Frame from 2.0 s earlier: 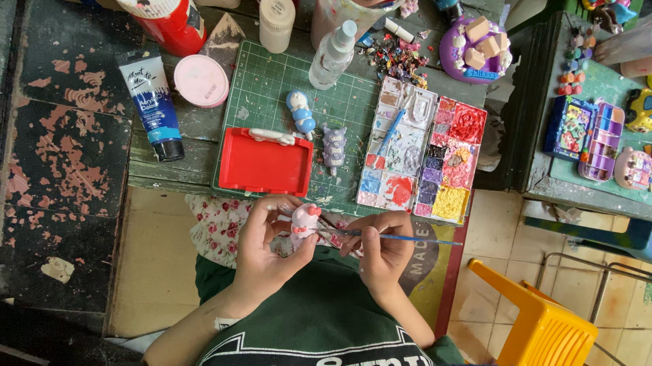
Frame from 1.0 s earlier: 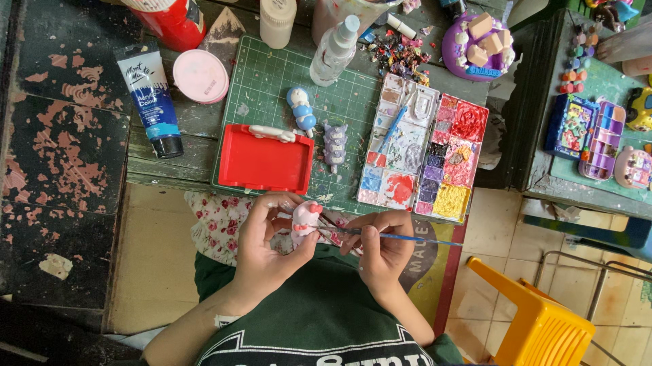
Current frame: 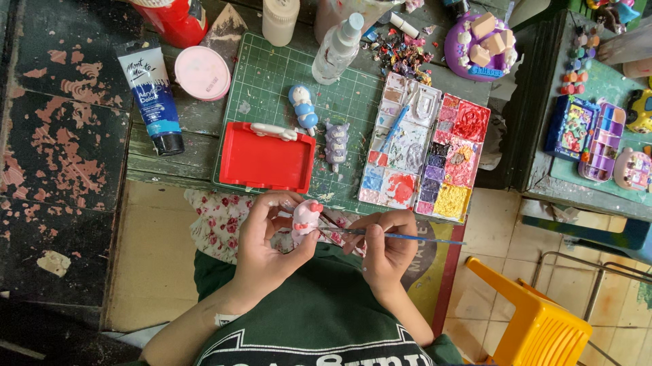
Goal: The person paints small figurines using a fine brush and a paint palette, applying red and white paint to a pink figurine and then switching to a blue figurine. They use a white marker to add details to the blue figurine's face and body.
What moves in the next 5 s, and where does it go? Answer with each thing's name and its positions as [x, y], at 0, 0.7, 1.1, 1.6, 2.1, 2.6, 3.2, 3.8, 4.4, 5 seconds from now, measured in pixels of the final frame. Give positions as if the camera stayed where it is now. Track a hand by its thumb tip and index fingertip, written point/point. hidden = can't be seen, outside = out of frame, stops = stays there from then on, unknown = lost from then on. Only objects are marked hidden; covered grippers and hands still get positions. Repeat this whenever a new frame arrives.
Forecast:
pink figurine: [307, 218] [306, 217] [299, 207] [265, 75] [264, 74] [270, 85] [276, 70] stops
fine blue paintbrush: [392, 236] [423, 232] [427, 229] [452, 222] [440, 218] [429, 218] [437, 210] [358, 226] [466, 225] [462, 224]
left hand: [315, 234]/[297, 205] [314, 231]/[300, 200] [301, 224]/[291, 190] [271, 98]/[245, 29] [261, 95]/[244, 42] [264, 103]/[242, 50] [233, 114]/[223, 113] [311, 154]/[323, 116] [316, 199]/[333, 139] [319, 195]/[350, 138]
right hand: [374, 224]/[379, 227] [406, 217]/[407, 219] [410, 214]/[415, 216] [441, 208]/[443, 210] [428, 207]/[430, 211] [414, 205]/[416, 210] [426, 198]/[429, 201] [334, 206]/[356, 192] [454, 211]/[445, 199] [449, 210]/[439, 201]

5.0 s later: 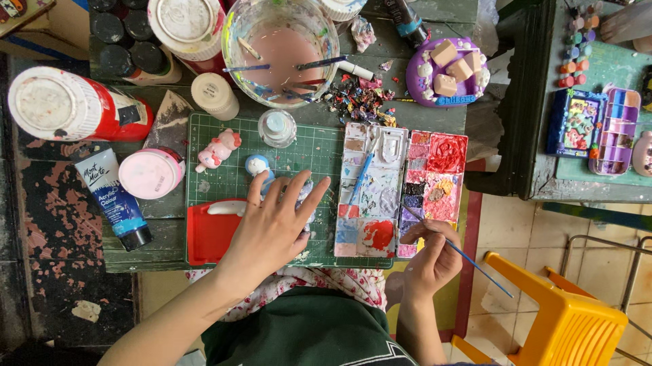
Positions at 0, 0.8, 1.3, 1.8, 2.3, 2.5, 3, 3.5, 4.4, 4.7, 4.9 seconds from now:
blue figurine: [260, 170] [260, 170] [260, 170] [260, 170] [260, 170] [260, 170] [263, 182] [238, 236] [262, 296] [194, 263] [191, 263]
purple figurine: [305, 201] [309, 174] [301, 179] stops
fine blue paintbrush: [455, 249] [439, 249] [393, 194] [403, 177] [467, 238] [389, 260] [345, 235] [345, 240] [335, 249] [375, 237] [402, 228]
left hand: [303, 235]/[322, 178] [295, 206]/[335, 155] [251, 222]/[242, 189] [207, 231]/[226, 202] [254, 193]/[250, 163] [255, 192]/[259, 155] [244, 176]/[260, 155] [252, 223]/[254, 187] [257, 267]/[273, 222] [185, 224]/[219, 197] [187, 224]/[222, 202]
right hand: [439, 235]/[429, 224] [422, 234]/[412, 225] [389, 197]/[392, 190] [384, 174]/[389, 171] [462, 214]/[456, 204] [378, 230]/[372, 234] [342, 227]/[341, 197] [308, 232]/[330, 226] [305, 268]/[332, 259] [403, 232]/[384, 209] [480, 235]/[465, 216]

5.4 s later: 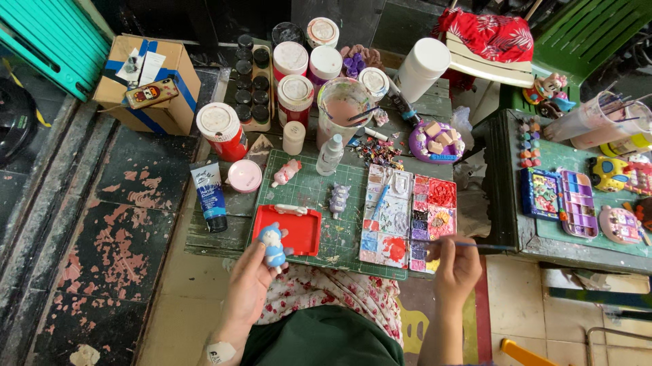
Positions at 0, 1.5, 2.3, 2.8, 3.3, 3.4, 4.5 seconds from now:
blue figurine: [272, 247] [284, 254] [319, 262] [333, 268] [335, 264] [334, 260] [336, 247]
fine blue paintbrush: [464, 245] [362, 178] [357, 196] stops
left hand: [259, 245]/[275, 229] [298, 277]/[278, 232] [327, 292]/[311, 237] [323, 292]/[322, 247] [322, 281]/[321, 254] [320, 280]/[321, 251] [280, 250]/[279, 240]
right hand: [449, 239]/[445, 238] [370, 199]/[360, 190] [334, 289]/[337, 264] [333, 293]/[343, 268] [330, 287]/[346, 278] [328, 283]/[343, 273] [378, 133]/[380, 123]

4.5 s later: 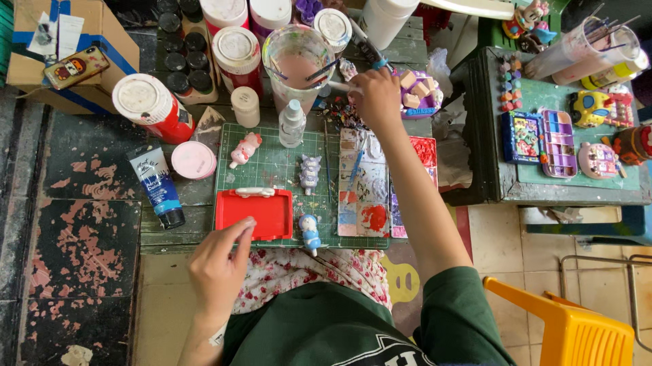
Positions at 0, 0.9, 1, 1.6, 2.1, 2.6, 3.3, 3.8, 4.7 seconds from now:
blue figurine: [310, 233] [310, 233] [310, 233] [309, 231] [313, 239] [317, 246] [318, 256] [313, 251] [316, 249]
white marker pen: [344, 87] [387, 235] [391, 238] [447, 232] [404, 245] [357, 255] [356, 262] [404, 243] [364, 256]
left hand: [250, 230]/[246, 220] [342, 257]/[347, 231] [345, 249]/[347, 228] [319, 266]/[310, 211] [314, 262]/[311, 221] [321, 272]/[314, 229] [314, 267]/[319, 235] [304, 261]/[308, 232] [312, 272]/[303, 244]
right hand: [346, 86]/[346, 73] [406, 233]/[403, 228] [378, 239]/[377, 230] [443, 223]/[428, 213] [390, 233]/[387, 227] [325, 268]/[341, 236] [329, 270]/[339, 243] [382, 234]/[379, 225] [334, 266]/[348, 235]

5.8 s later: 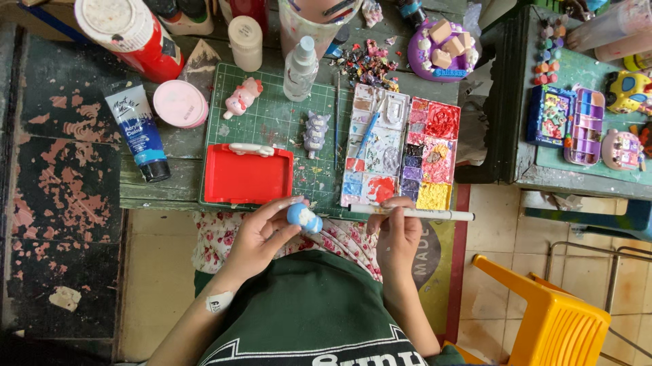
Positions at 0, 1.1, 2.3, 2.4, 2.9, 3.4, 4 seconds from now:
blue figurine: [305, 219] [312, 205] [313, 199] stops
white marker pen: [412, 212] [419, 216] [365, 251] [363, 256] [370, 253] [217, 153] [248, 99]
left hand: [298, 228]/[301, 198] [307, 201]/[319, 182] [313, 255]/[315, 240] [314, 261]/[315, 244] [328, 255]/[324, 243] [183, 174]/[180, 160] [237, 122]/[233, 104]
right hand: [399, 207]/[387, 207] [405, 209]/[401, 206] [336, 249]/[342, 245] [335, 249]/[339, 249] [330, 236]/[337, 241] [454, 200]/[456, 201] [449, 198]/[450, 199]

